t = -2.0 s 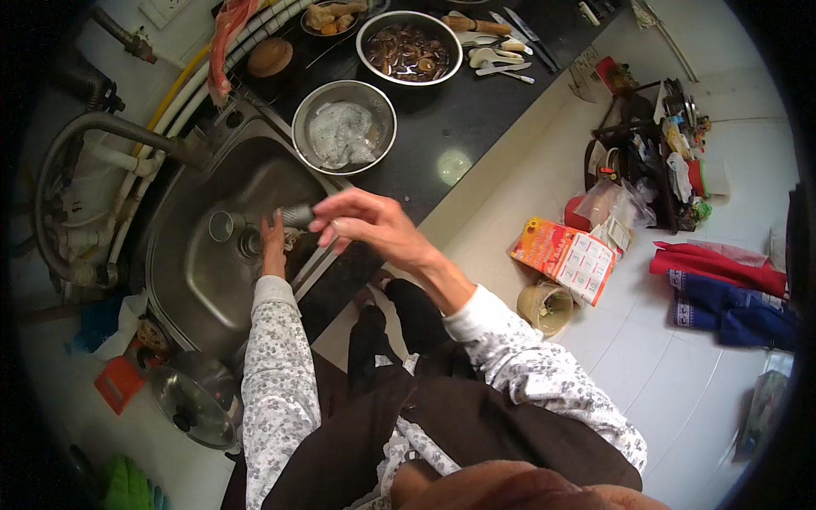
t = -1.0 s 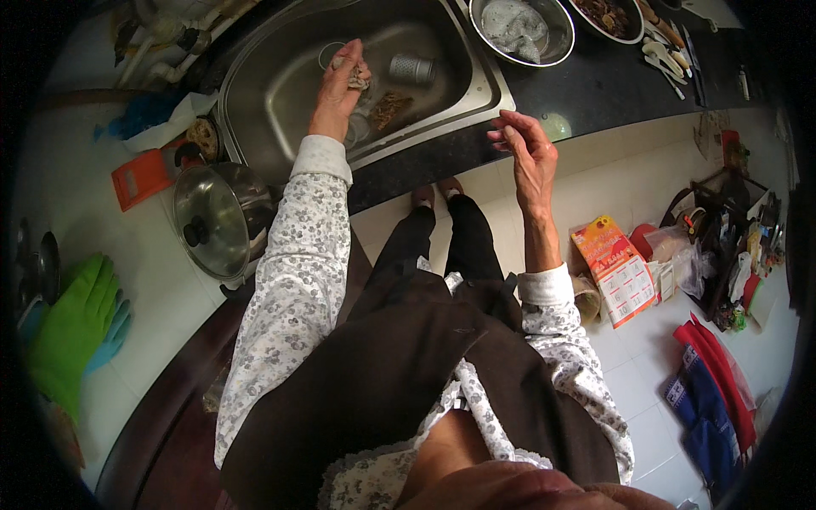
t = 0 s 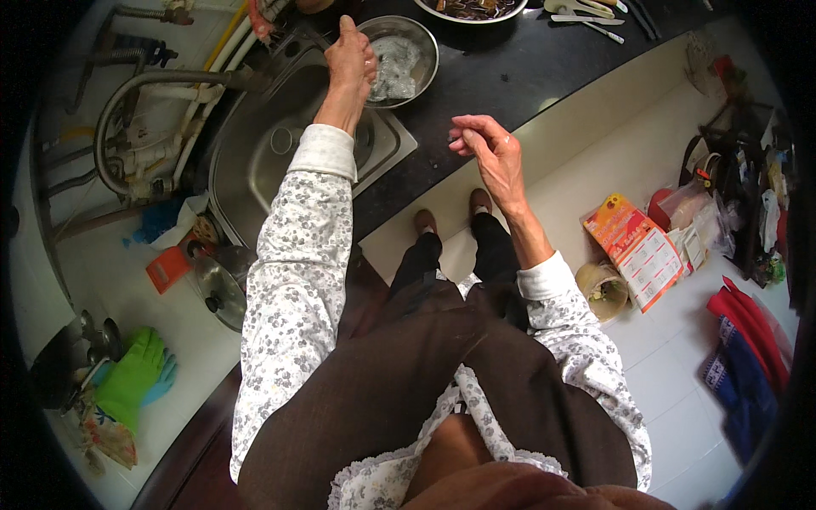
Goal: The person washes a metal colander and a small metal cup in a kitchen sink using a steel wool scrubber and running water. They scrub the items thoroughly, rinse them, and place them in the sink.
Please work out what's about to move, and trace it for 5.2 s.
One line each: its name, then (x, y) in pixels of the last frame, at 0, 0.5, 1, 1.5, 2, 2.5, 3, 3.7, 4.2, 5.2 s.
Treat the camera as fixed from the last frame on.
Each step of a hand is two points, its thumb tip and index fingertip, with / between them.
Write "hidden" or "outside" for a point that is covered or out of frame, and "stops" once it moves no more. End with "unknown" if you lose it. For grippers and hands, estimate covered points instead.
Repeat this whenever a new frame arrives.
small grey dishcloth: (324, 80) (341, 74) (357, 70) (354, 75) (354, 75) (355, 77) (355, 72) (333, 71) (316, 84) (301, 133)
metal-edged cabinet door: hidden hidden (497, 147) (527, 117) (537, 105) (551, 110) (527, 199) (509, 181) stops
left hand: (344, 16)/(359, 46) (341, 18)/(355, 47) (366, 45)/(354, 39) (363, 51)/(354, 45) (363, 54)/(356, 47) (367, 57)/(358, 49) (369, 53)/(357, 44) (346, 49)/(329, 39) (327, 67)/(307, 57) (298, 108)/(297, 105)
right hand: (469, 130)/(457, 121) (450, 116)/(438, 106) (578, 104)/(573, 101) (593, 71)/(585, 69) (597, 64)/(590, 62) (611, 91)/(598, 88) (561, 253)/(549, 255) (513, 119)/(517, 121) (488, 90)/(495, 97) (632, 221)/(629, 223)

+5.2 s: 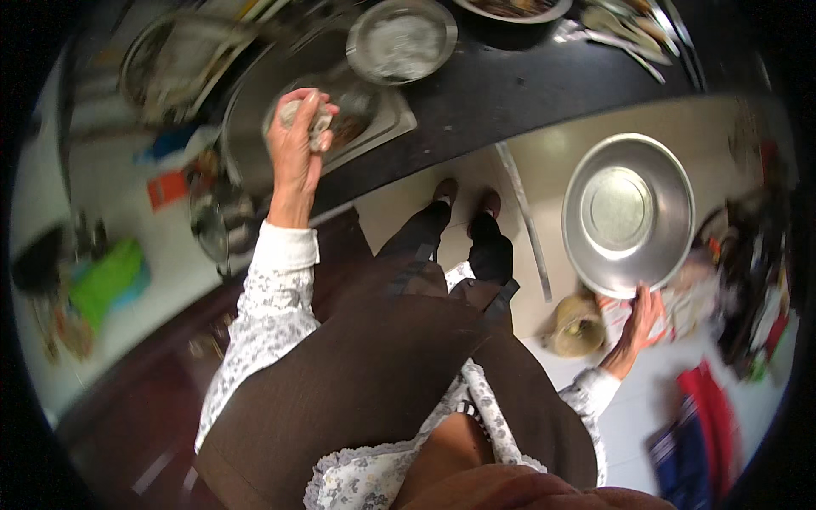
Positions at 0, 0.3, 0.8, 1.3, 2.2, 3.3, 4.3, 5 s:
small grey dishcloth: (310, 122) (246, 196) (257, 203) (265, 207) (282, 204) (285, 183) (292, 179) (293, 183)
large steel basin: (627, 214) (507, 137) (269, 150) (251, 141) (271, 137) (266, 126) (280, 123) (286, 126)
small perforated metal cup: hidden (329, 121) (352, 107) (365, 100) (269, 132) (250, 132) stops
large perforated metal cup: hidden (272, 115) hidden hidden hidden (268, 87) (275, 107) (275, 107)
round metal cup lid: hidden (313, 158) (313, 158) (313, 158) (313, 158) (313, 158) hidden (337, 155)
left hand: (309, 94)/(311, 89) (225, 174)/(246, 172) (258, 202)/(267, 205) (255, 189)/(258, 191) (269, 188)/(274, 191) (272, 170)/(276, 175) (279, 163)/(285, 167) (281, 165)/(288, 167)
right hand: (640, 282)/(637, 282) (588, 211)/(586, 216) (309, 122)/(326, 124) (378, 106)/(375, 87) (283, 142)/(271, 114) (277, 97)/(289, 90) (340, 146)/(340, 139) (336, 143)/(335, 140)

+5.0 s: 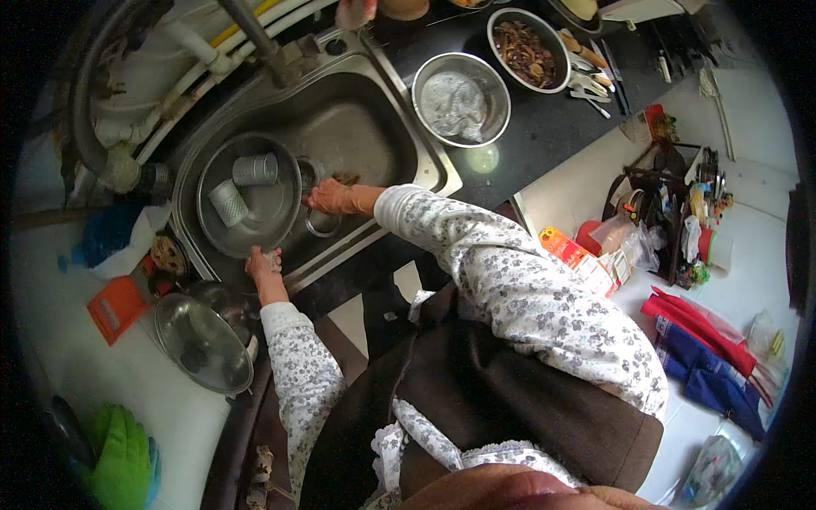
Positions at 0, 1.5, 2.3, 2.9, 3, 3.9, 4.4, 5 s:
small grey dishcloth: (272, 261) (258, 249) (269, 244) (256, 254) (271, 244) (269, 245) (260, 249) (261, 240)
large steel basin: (250, 194) (263, 189) (273, 185) (277, 183) (280, 180) (277, 178) stops
round metal cup lid: (323, 219) (288, 203) (290, 194) stops
left hand: (254, 243)/(260, 245) (256, 235)/(244, 231) (262, 233)/(260, 232) (264, 241)/(252, 245) (276, 234)/(267, 236) (273, 232)/(269, 233) (265, 232)/(256, 237) (260, 224)/(252, 226)
right hand: (321, 206)/(318, 203) (311, 200)/(303, 192) (331, 148)/(327, 141) (324, 54)/(333, 46) (327, 46)/(335, 42) (339, 36)/(345, 34) stops

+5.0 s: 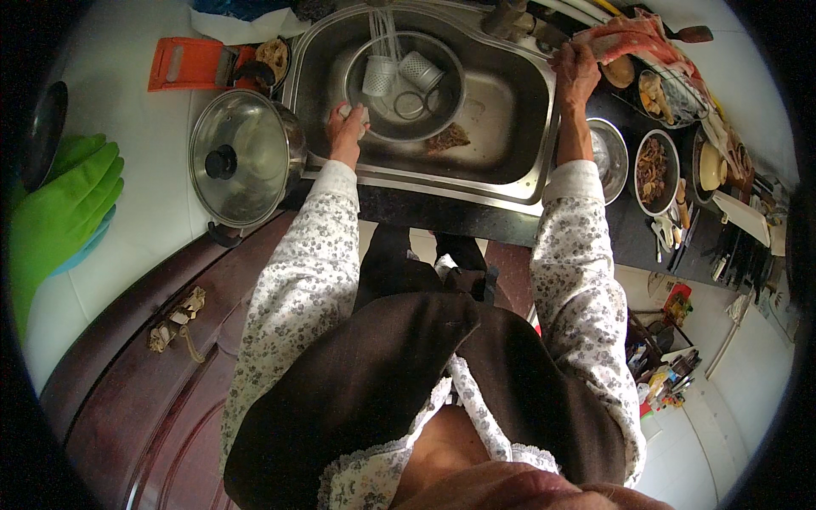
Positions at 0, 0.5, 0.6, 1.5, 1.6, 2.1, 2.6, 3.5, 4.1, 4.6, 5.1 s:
small grey dishcloth: (354, 117) (365, 91) (368, 93) (399, 110) stops
large perforated metal cup: (421, 71) (421, 71) (418, 72) (397, 66) (397, 59) (387, 66) (380, 69) (397, 52) (387, 61) (397, 49) (392, 55)
faucet handle: (564, 48) (551, 35) stops
left hand: (360, 105)/(349, 101) (371, 95)/(357, 72) (382, 98)/(370, 73) (371, 54)/(379, 50) (365, 54)/(380, 54) (392, 64)/(369, 59) (349, 50)/(355, 57) (360, 30)/(375, 30) (366, 32)/(373, 38) (369, 20)/(377, 25) (366, 24)/(373, 27)
right hand: (565, 45)/(564, 48) (455, 90)/(448, 68) (446, 93)/(434, 68) (415, 58)/(409, 52) (410, 44)/(404, 36) (396, 48)/(408, 45) (392, 61)/(399, 56) (370, 82)/(369, 65) (384, 106)/(397, 89) (374, 95)/(380, 63) (402, 94)/(404, 80)

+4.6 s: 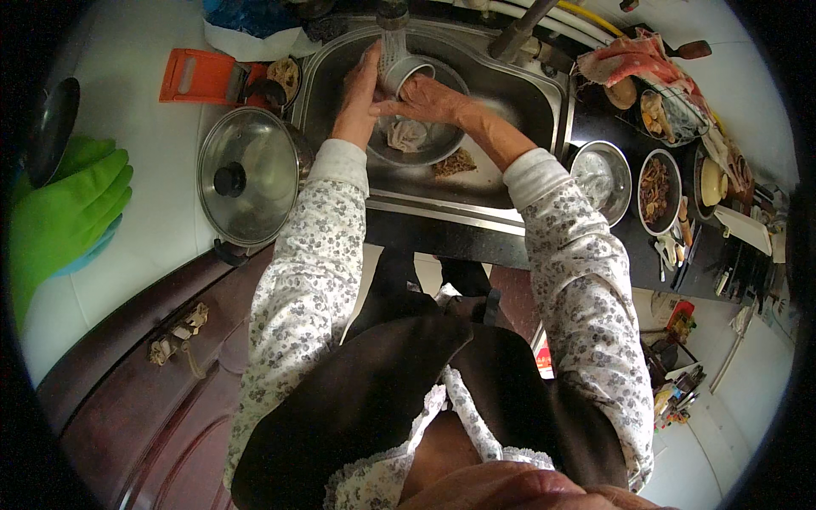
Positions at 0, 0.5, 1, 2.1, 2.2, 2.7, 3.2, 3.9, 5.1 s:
large perforated metal cup: (404, 75) (399, 81) (378, 74) (367, 91) (372, 90) (392, 84) (382, 65) (365, 75) (387, 73)
left hand: (377, 45)/(385, 50) (374, 50)/(380, 52) (347, 66)/(369, 58) (334, 75)/(369, 59) (334, 76)/(369, 60) (346, 57)/(384, 56) (343, 61)/(372, 54) (329, 72)/(361, 68) (342, 65)/(379, 63)
right hand: (381, 121)/(387, 89) (409, 121)/(411, 106) (415, 58)/(419, 41) (404, 97)/(392, 79) (406, 104)/(388, 89) (414, 127)/(406, 109) (430, 79)/(429, 52) (446, 119)/(442, 111) (534, 79)/(563, 63)

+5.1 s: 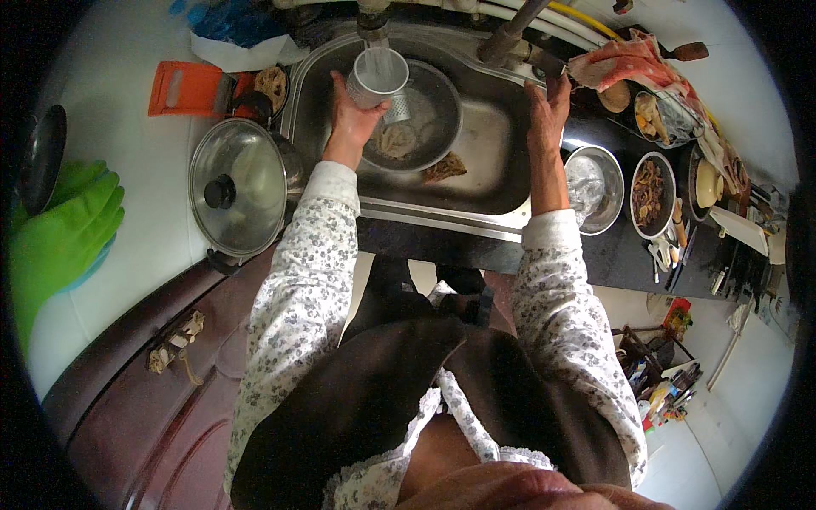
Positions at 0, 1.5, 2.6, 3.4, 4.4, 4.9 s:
large perforated metal cup: (377, 78) (387, 99) (401, 102) (379, 100) (397, 89) (376, 83)
brown scrubbing pad: (444, 168) (416, 107) (428, 121) (414, 104) (423, 72) (503, 88)
left hand: (332, 71)/(370, 68) (340, 82)/(377, 80) (370, 80)/(388, 69) (343, 81)/(356, 86) (422, 104)/(363, 51) (364, 65)/(346, 60)
right hand: (526, 83)/(556, 65) (440, 117)/(431, 91) (412, 113)/(403, 119) (439, 109)/(424, 94) (448, 96)/(435, 68) (516, 95)/(537, 83)

